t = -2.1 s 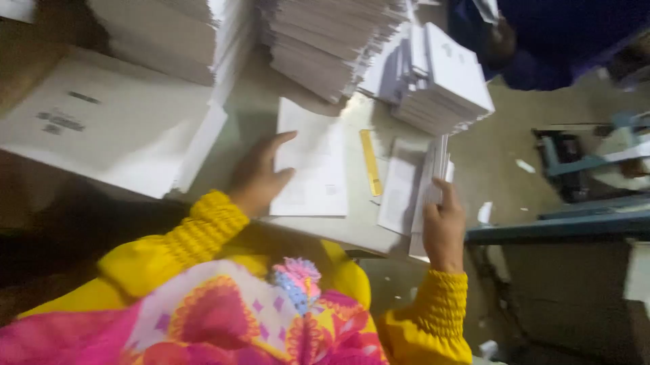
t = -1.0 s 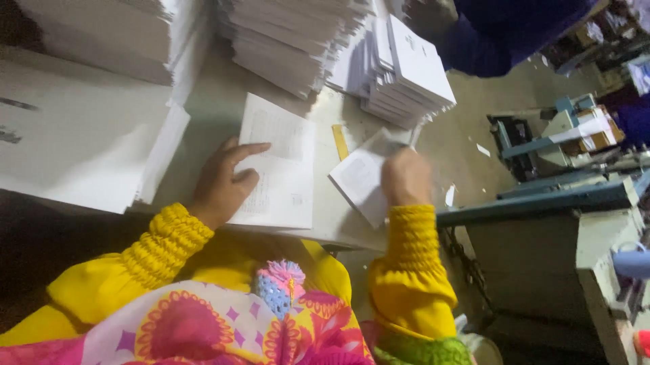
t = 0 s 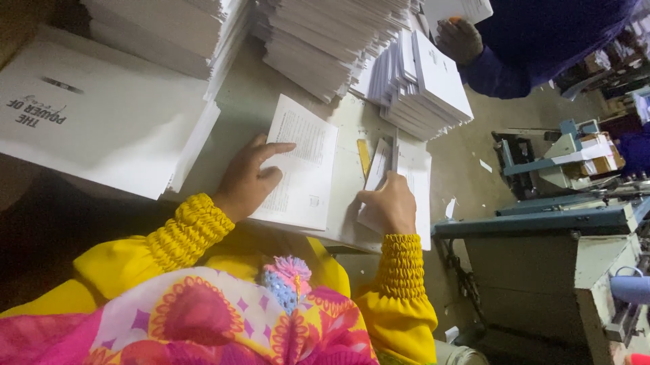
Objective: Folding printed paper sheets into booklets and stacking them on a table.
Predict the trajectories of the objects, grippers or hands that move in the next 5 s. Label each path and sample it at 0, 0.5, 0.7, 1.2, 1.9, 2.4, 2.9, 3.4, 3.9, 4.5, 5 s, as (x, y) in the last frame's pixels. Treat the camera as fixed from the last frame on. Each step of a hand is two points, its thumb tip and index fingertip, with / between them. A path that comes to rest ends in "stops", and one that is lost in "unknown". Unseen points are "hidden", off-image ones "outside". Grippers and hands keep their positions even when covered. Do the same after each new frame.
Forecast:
bundle of folded printed sheets (booklet): (298, 164) (299, 164) (302, 165) (302, 166) (303, 175) (316, 178) (317, 175) (317, 176) (303, 180) (304, 178) (318, 178)
folded printed sheets: (411, 188) (456, 201) (480, 218) (479, 215) (327, 160) (399, 171) (432, 191) (433, 192) (315, 164) (327, 178) (377, 162)
folded sheet with text and black picture: (378, 182) (437, 206) (457, 220) (452, 221) hidden hidden hidden hidden hidden hidden hidden
left hand: (279, 171)/(297, 149) (279, 173)/(298, 150) (282, 171)/(297, 150) (283, 174)/(299, 152) (301, 169)/(308, 156) (296, 180)/(296, 158) (297, 180)/(299, 159) (294, 177)/(285, 130) (292, 178)/(300, 165) (292, 180)/(299, 162) (292, 183)/(299, 164)
right hand: (354, 196)/(383, 184) (443, 223)/(452, 200) (482, 243)/(490, 227) (490, 252)/(491, 234) (323, 198)/(320, 182) (399, 209)/(413, 185) (448, 223)/(458, 206) (443, 226)/(455, 207) (303, 218)/(312, 181) (320, 212)/(325, 185) (369, 193)/(369, 178)

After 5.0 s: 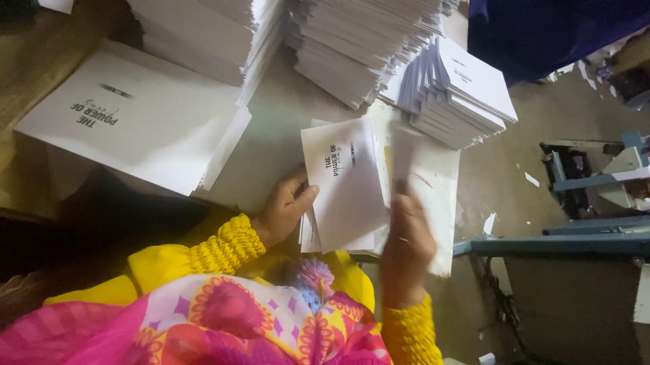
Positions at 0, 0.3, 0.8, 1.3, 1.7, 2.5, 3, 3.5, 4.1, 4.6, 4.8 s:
folded printed sheets: (404, 172) (355, 180) (353, 181) (363, 183) (470, 209) (452, 207) stops
left hand: (318, 190)/(326, 172) (314, 193)/(326, 172) (314, 186)/(328, 184) (325, 198)/(326, 177) (331, 199)/(322, 177) (339, 170)/(320, 142) (341, 171)/(319, 144) (343, 171)/(317, 145) (338, 173)/(323, 145) (331, 173)/(322, 149) (336, 170)/(318, 146)
right hand: (395, 203)/(394, 188) (314, 216)/(327, 192) (307, 216)/(307, 186) (377, 215)/(382, 195) (497, 242)/(514, 226) (476, 238)/(485, 223) stops

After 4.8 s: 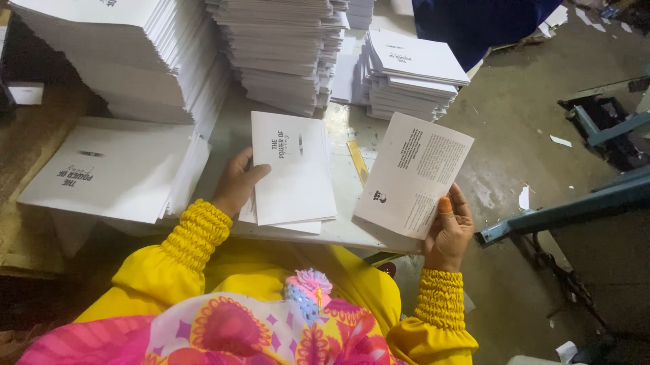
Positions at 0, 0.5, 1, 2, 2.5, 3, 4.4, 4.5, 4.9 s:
bundle of folded printed sheets (booklet): (294, 168) (291, 168) (290, 167) (202, 148) (206, 146) (214, 143) (264, 138) stops
left hand: (279, 164)/(268, 150) (274, 169)/(270, 150) (279, 165)/(262, 148) (205, 149)/(234, 169) (204, 147)/(236, 157) (219, 141)/(237, 162) (259, 150)/(277, 153) (241, 144)/(261, 149) (240, 145)/(257, 145)

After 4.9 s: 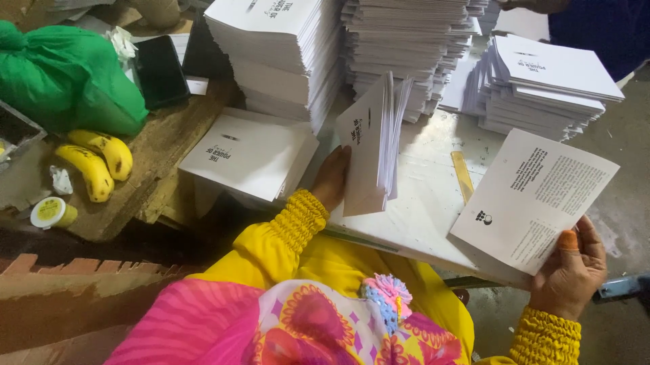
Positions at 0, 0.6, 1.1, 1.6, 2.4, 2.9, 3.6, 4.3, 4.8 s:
bundle of folded printed sheets (booklet): (373, 144) (372, 143) (372, 144) (373, 145) (383, 161) (384, 158) (375, 154) (427, 193) (445, 194)
folded printed sheets: (535, 201) (533, 201) (533, 201) (531, 201) (516, 203) (513, 199) (369, 164) stops
left hand: (350, 147)/(364, 149) (350, 147)/(363, 150) (347, 148)/(363, 149) (350, 146)/(364, 148) (355, 157)/(354, 149) (362, 152)/(356, 141) (358, 141)/(355, 137) (416, 192)/(406, 174) (433, 233)/(453, 207)
right hand: (569, 230)/(581, 216) (567, 230)/(580, 217) (567, 230)/(579, 217) (567, 230)/(578, 216) (560, 232)/(575, 219) (565, 228)/(577, 216) (388, 202)/(392, 181) (463, 198)/(475, 183) (452, 214)/(468, 180)

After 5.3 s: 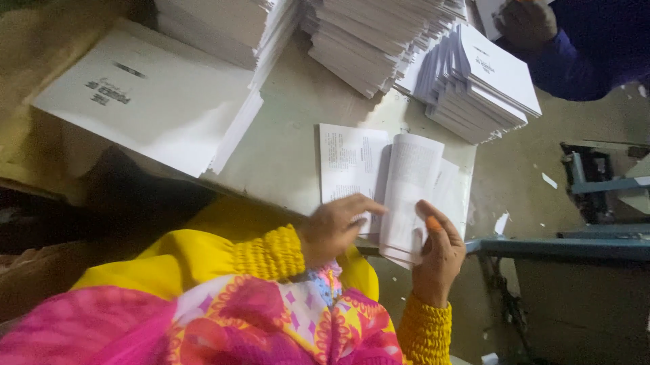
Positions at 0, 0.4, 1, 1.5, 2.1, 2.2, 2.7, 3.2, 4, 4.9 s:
bundle of folded printed sheets (booklet): (414, 198) (469, 206) (469, 210) (457, 212) (371, 178) (374, 182) (393, 191) (397, 194) (401, 197) (392, 195)
folded printed sheets: (351, 170) (338, 160) (346, 166) (350, 169) (341, 177) (337, 179) hidden hidden hidden hidden
left hand: (365, 223)/(387, 211) (324, 181)/(322, 150) (318, 161)/(315, 142) (330, 176)/(320, 142) (355, 197)/(365, 159) (353, 196)/(362, 158) (383, 203)/(373, 179) (382, 208)/(385, 179) (375, 201)/(379, 180) (383, 204)/(370, 181)
right hand: (430, 219)/(426, 202) (492, 243)/(508, 224) (491, 245)/(506, 229) (478, 243)/(493, 226) (362, 200)/(362, 181) (367, 207)/(375, 175) (380, 220)/(404, 187) (383, 228)/(413, 195) (388, 233)/(418, 197) (373, 231)/(406, 197)

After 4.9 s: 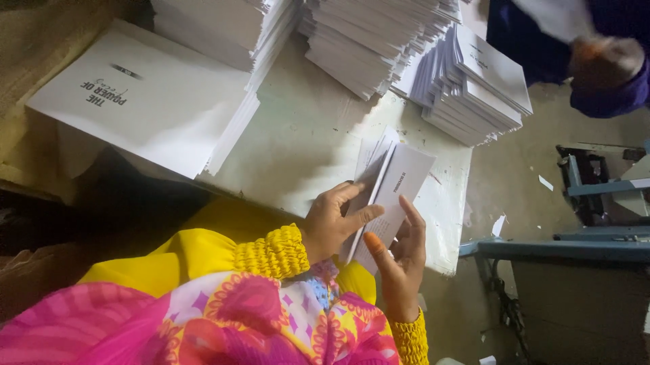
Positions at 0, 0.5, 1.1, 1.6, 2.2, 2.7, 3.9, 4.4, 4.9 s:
bundle of folded printed sheets (booklet): (388, 198) (393, 191) (427, 205) (399, 187) (388, 188) (398, 179) (137, 82) (130, 93) (132, 93)
left hand: (378, 207)/(366, 184) (368, 204)/(372, 183) (366, 208)/(381, 170) (353, 188)/(357, 158) (356, 179)/(351, 148) (360, 176)/(349, 145) (29, 138)/outside (93, 138)/(82, 132) (112, 151)/(108, 155)
right hand: (368, 234)/(401, 200) (392, 233)/(430, 202) (429, 241)/(464, 214) (371, 230)/(402, 200) (374, 191)/(387, 179) (370, 185)/(399, 166) (230, 116)/(243, 109) (216, 107)/(229, 96) (302, 146)/(309, 123)

